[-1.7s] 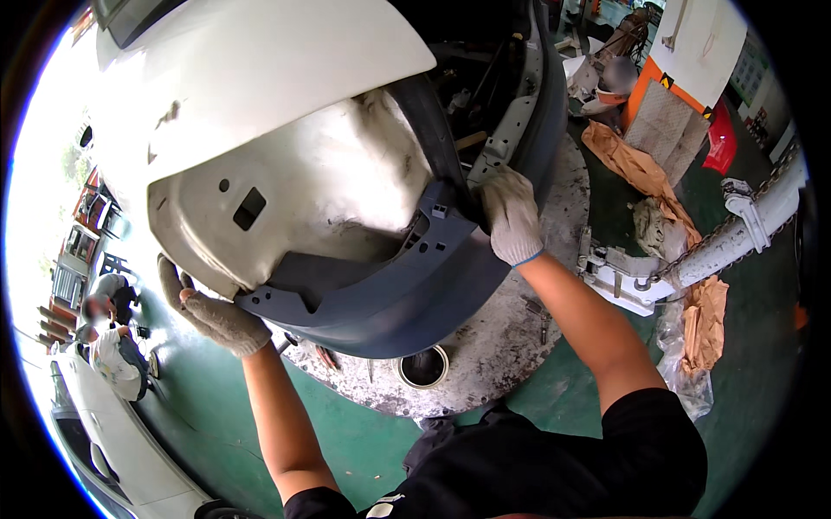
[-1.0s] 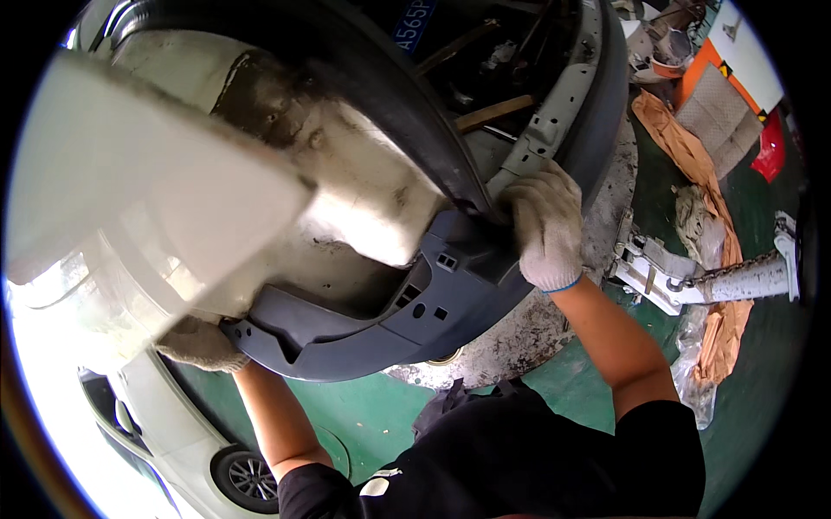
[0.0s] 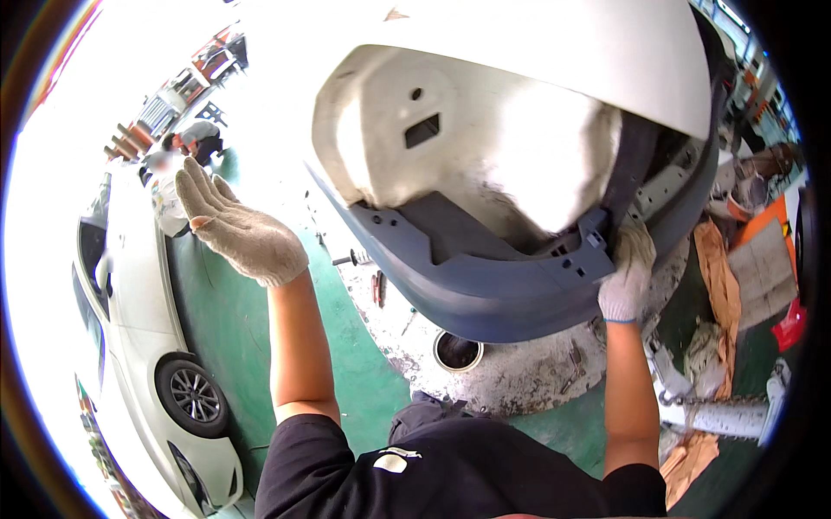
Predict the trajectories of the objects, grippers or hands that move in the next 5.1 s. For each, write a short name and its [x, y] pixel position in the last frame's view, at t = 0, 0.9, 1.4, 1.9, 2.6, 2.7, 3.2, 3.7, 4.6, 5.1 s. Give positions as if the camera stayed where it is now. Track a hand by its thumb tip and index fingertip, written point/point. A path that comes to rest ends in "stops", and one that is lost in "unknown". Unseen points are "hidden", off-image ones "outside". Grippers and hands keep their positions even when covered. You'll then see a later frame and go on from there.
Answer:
dark gray car bumper cover: [519, 296] [473, 287] [498, 280] [474, 278] [487, 286] [486, 284] [488, 297] [498, 299] [514, 299] [485, 288]
left hand: [195, 228]/[188, 164] [255, 178]/[252, 166] [226, 191]/[231, 172] [308, 160]/[296, 159] [292, 171]/[289, 156] [297, 179]/[293, 159] [284, 198]/[269, 139] [332, 213]/[308, 159] [325, 219]/[305, 160] [357, 224]/[340, 197]
right hand: [614, 244]/[614, 232] [633, 238]/[633, 220] [634, 246]/[646, 225] [634, 242]/[638, 223] [631, 242]/[633, 225] [628, 240]/[631, 222] [618, 242]/[623, 226] [613, 246]/[620, 232] [590, 251]/[589, 226] [567, 235]/[564, 233]

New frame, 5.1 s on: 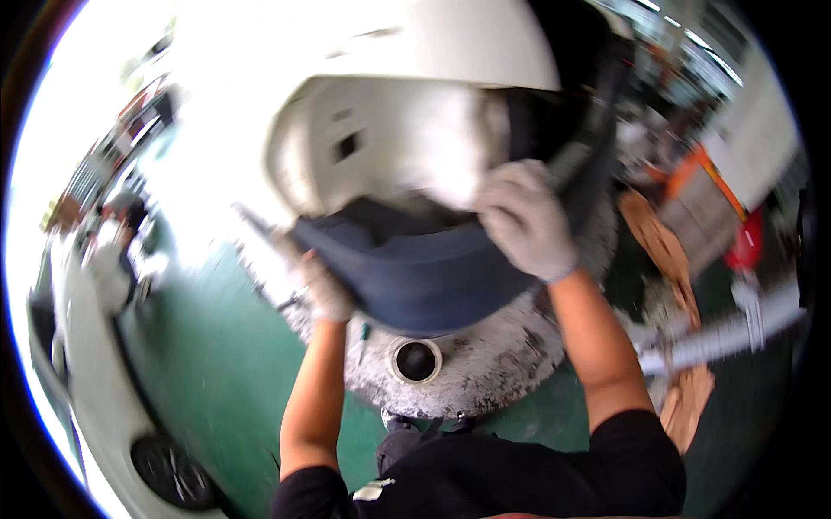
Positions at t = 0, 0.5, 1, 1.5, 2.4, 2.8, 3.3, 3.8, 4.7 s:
dark gray car bumper cover: [428, 279] [469, 285] [413, 280] [371, 275] [395, 280] [400, 281] [397, 282] [464, 269] [547, 248]
left hand: [302, 249]/[282, 229] [290, 240]/[280, 214] [300, 233]/[270, 217] [298, 233]/[274, 227] [329, 235]/[317, 249] [311, 232]/[313, 258] [315, 237]/[318, 258] [285, 225]/[300, 235] [496, 228]/[467, 204]
right hand: [487, 210]/[485, 209] [486, 212]/[480, 210] [506, 204]/[492, 199] [562, 205]/[548, 202] [528, 206]/[516, 197] [521, 215]/[517, 210] [523, 217]/[519, 210] [501, 204]/[494, 199] [574, 203]/[573, 191]

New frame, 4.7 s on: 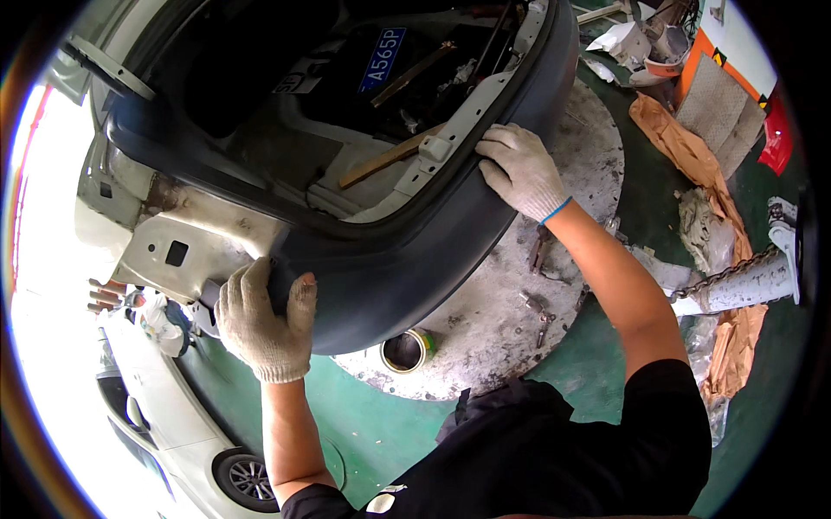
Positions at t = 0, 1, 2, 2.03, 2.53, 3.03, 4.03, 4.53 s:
dark gray car bumper cover: [422, 253] [475, 206] [471, 215] [470, 217] [454, 233] [455, 224] [474, 211] [454, 207]
left hand: [308, 273]/[269, 261] [284, 272]/[246, 270] [301, 300]/[262, 263] [301, 301]/[263, 263] [300, 311]/[252, 283] [311, 312]/[255, 287] [275, 312]/[233, 297] [285, 292]/[239, 275]
right hand: [488, 162]/[484, 147] [485, 156]/[484, 147] [492, 144]/[480, 137] [492, 144]/[480, 137] [491, 140]/[484, 135] [489, 143]/[486, 139] [483, 170]/[477, 152] [513, 181]/[505, 157]

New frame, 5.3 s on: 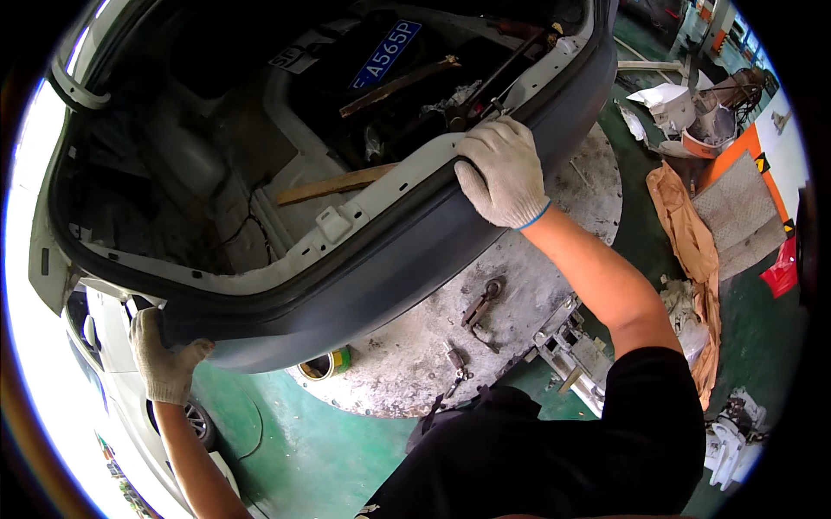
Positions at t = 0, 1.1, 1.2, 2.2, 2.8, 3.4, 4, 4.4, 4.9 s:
dark gray car bumper cover: [409, 262] [444, 223] [450, 220] [357, 296] [235, 372] [209, 328] [199, 336] [185, 351] [196, 347]
left hand: [205, 344]/[164, 310] [163, 298]/[149, 293] [162, 296]/[151, 292] [177, 289]/[171, 305] [176, 317]/[157, 302] [106, 310]/[107, 294] [91, 289]/[89, 269] [93, 271]/[96, 249] [93, 271]/[99, 245]
right hand: [459, 164]/[461, 143] [502, 107]/[499, 101] [515, 100]/[514, 95] [393, 207]/[405, 179] [224, 304]/[202, 276] [186, 292]/[190, 287] [187, 295]/[184, 296] [181, 302]/[183, 297] [169, 308]/[178, 307]

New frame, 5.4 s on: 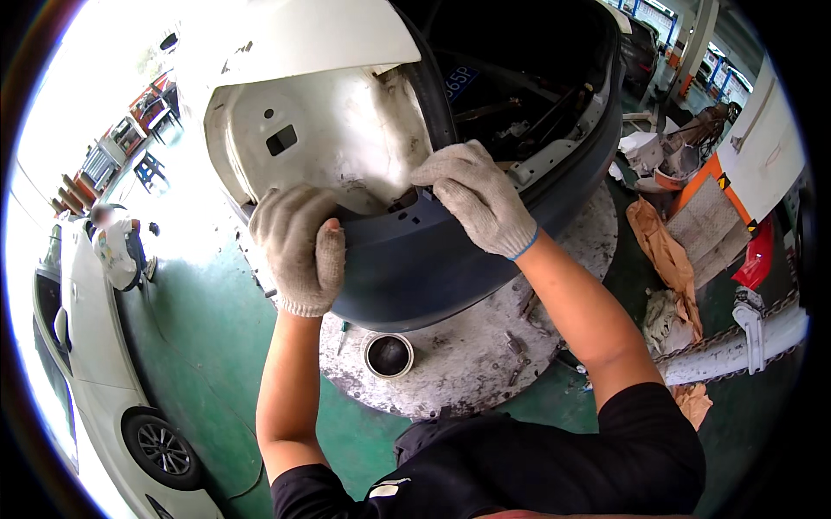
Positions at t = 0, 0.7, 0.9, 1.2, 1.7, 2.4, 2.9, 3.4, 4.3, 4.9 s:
dark gray car bumper cover: [415, 272] [411, 261] [405, 262] [405, 262] [409, 266] [398, 265] [400, 253] [381, 266] [398, 272] [403, 272]
left hand: [332, 220]/[328, 194] [330, 226]/[331, 211] [329, 225]/[330, 212] [328, 228]/[329, 214] [324, 232]/[324, 211] [305, 243]/[255, 219] [172, 244]/[176, 227] [195, 204]/[201, 192] [170, 229]/[177, 201] [211, 206]/[219, 184]
right hand: [439, 189]/[423, 185] [436, 190]/[421, 185] [440, 189]/[424, 186] [446, 185]/[429, 183] [451, 186]/[432, 181] [494, 173]/[479, 169] [500, 163]/[481, 162] [516, 175]/[500, 166] [485, 178]/[471, 173] [477, 176]/[467, 166]

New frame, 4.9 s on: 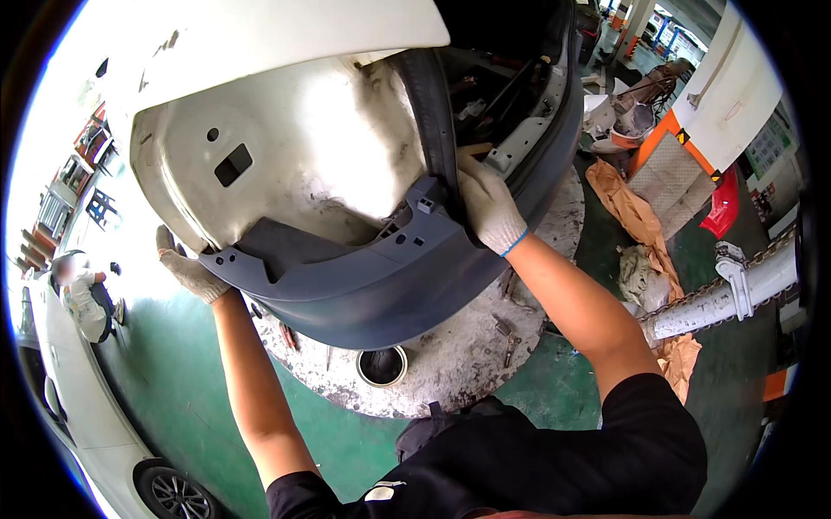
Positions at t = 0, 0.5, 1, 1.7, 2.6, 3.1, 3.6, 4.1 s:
dark gray car bumper cover: [390, 288] [402, 286] [406, 290] [376, 290] [308, 302] [319, 298] [314, 303] [345, 305]
left hand: [162, 250]/[167, 222] [171, 256]/[152, 222] [208, 257]/[162, 219] [199, 270]/[176, 228] [142, 262]/[141, 235] [146, 255]/[151, 238] [150, 251]/[153, 234] [130, 295]/[120, 244]
right hand: [456, 170]/[441, 160] [429, 213]/[413, 183] [432, 222]/[400, 206] [443, 203]/[416, 192] [473, 179]/[444, 182] [477, 180]/[446, 182] [469, 180]/[439, 186] [456, 190]/[427, 191]

